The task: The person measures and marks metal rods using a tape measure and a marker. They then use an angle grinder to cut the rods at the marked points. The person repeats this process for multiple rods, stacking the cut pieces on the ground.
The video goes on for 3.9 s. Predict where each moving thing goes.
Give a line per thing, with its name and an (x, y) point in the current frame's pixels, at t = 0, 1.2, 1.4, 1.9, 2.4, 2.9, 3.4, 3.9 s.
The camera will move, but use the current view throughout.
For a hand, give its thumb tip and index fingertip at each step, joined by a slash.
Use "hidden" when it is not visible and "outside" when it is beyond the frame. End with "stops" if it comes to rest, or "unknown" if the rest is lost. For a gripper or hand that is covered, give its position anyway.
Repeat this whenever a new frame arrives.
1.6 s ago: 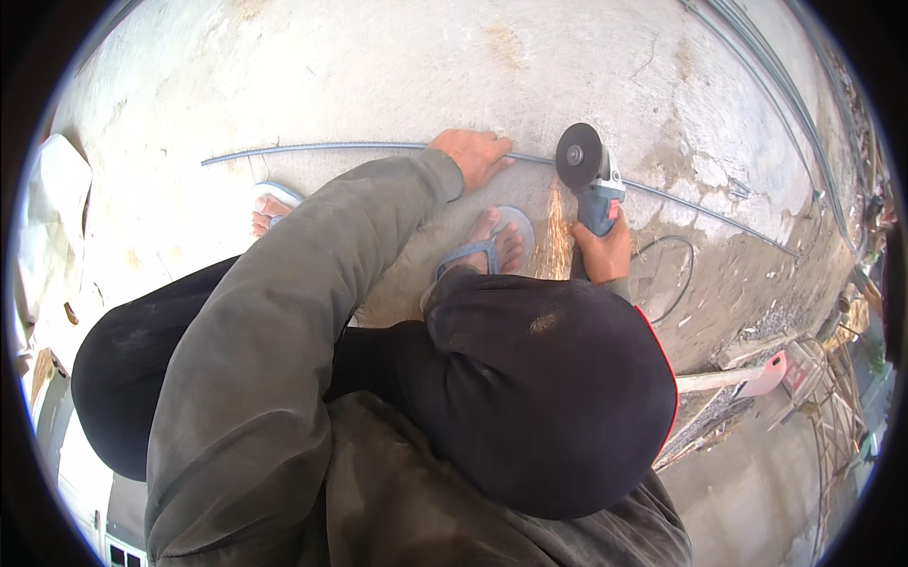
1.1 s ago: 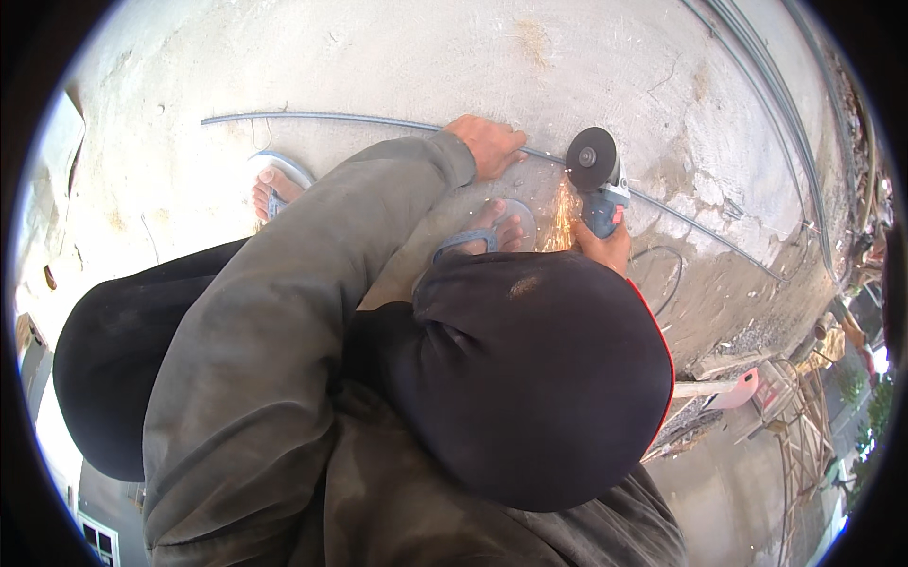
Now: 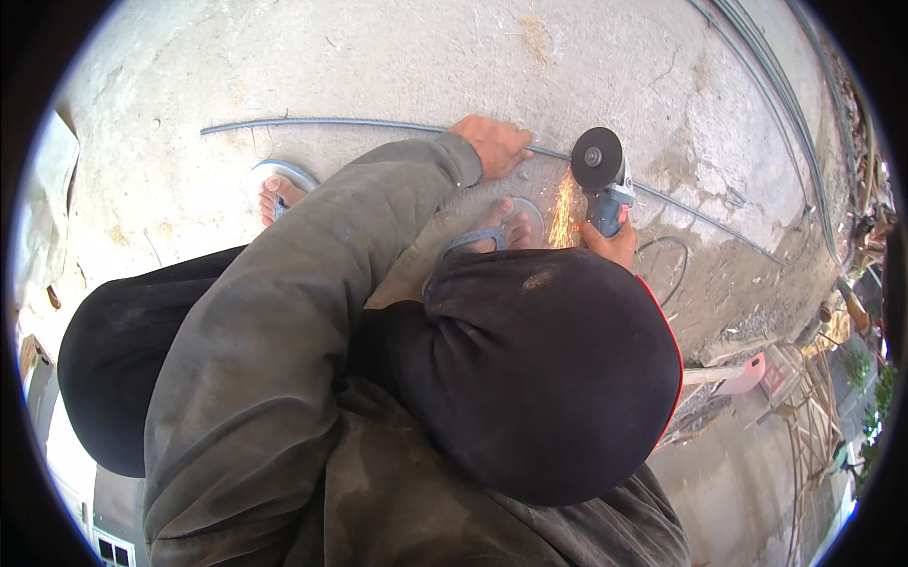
angle grinder: (606, 201) (600, 213) (600, 218) (606, 206) (607, 212) (605, 213) (608, 206) (629, 242)
shorter steel rebar rod: (386, 123) (397, 127) (391, 126) (386, 124) (386, 123) (384, 123) (384, 121) (412, 127)
right hand: (583, 224)/(600, 214) (579, 232)/(600, 223) (579, 238)/(597, 228) (584, 227)/(599, 223) (584, 234)/(600, 228) (584, 234)/(600, 230) (584, 230)/(600, 225) (608, 256)/(617, 248)

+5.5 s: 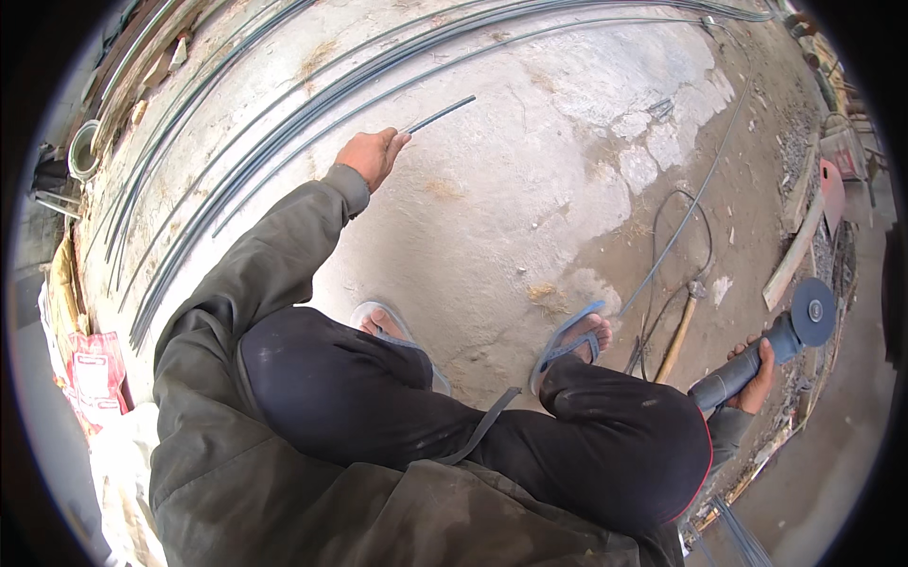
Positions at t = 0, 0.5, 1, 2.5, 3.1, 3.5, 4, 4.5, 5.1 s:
angle grinder: (769, 350) (782, 505) (821, 411) (542, 122) (528, 134) (528, 132) (528, 129) (518, 132) (504, 123)
shorter steel rebar rod: (355, 153) (316, 154) (330, 222) (340, 212) stops
long steel rebar rod: (447, 65) (447, 65) (433, 138) (442, 130) (438, 132) (440, 130) (434, 131) (439, 121) (430, 129)
left hand: (408, 138)/(391, 143) (352, 124)/(354, 109) (363, 185)/(370, 163) (360, 192)/(358, 185) stops
right hand: (764, 343)/(759, 336) (771, 495)/(770, 498) (788, 430)/(803, 429) (537, 141)/(549, 136) (526, 152)/(537, 145) (524, 150)/(534, 145) (524, 146)/(534, 139) (514, 149)/(524, 140) (506, 146)/(514, 132)

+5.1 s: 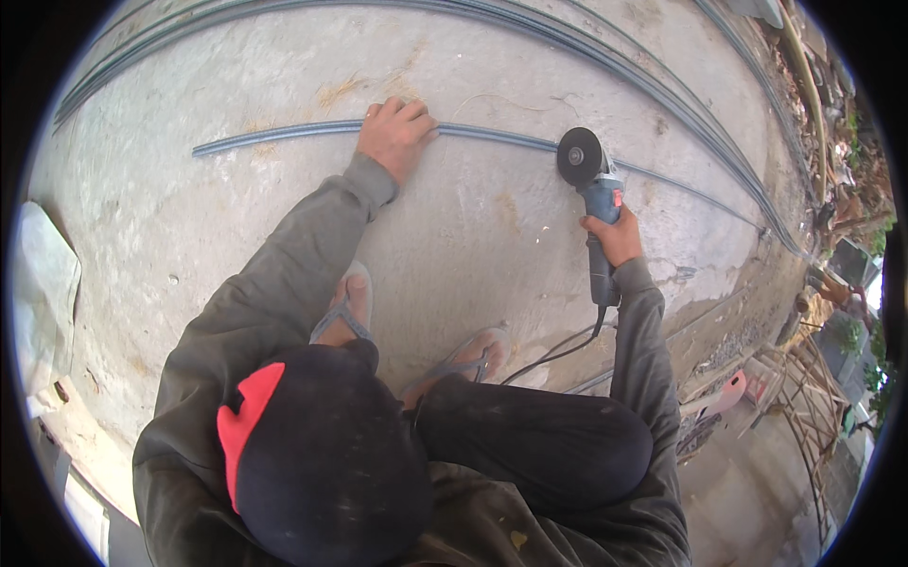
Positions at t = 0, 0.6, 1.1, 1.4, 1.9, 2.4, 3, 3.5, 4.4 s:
angle grinder: (600, 198) (602, 184) (627, 246) (593, 262) (572, 249) (566, 240) (567, 237) stops
long steel rebar rod: (546, 145) (543, 144) (555, 170) (530, 201) (512, 201) (505, 199) stops
left hand: (431, 135)/(432, 126) (433, 133)/(432, 121) (433, 163)/(421, 146) (400, 206)/(377, 199) (406, 204)/(385, 200) (410, 205)/(388, 198) stops
right hand: (587, 221)/(597, 208) (587, 206)/(596, 199) (612, 269)/(621, 254) (577, 286)/(588, 266) (555, 274)/(568, 256) (552, 266)/(565, 251) (554, 262)/(564, 246) stops

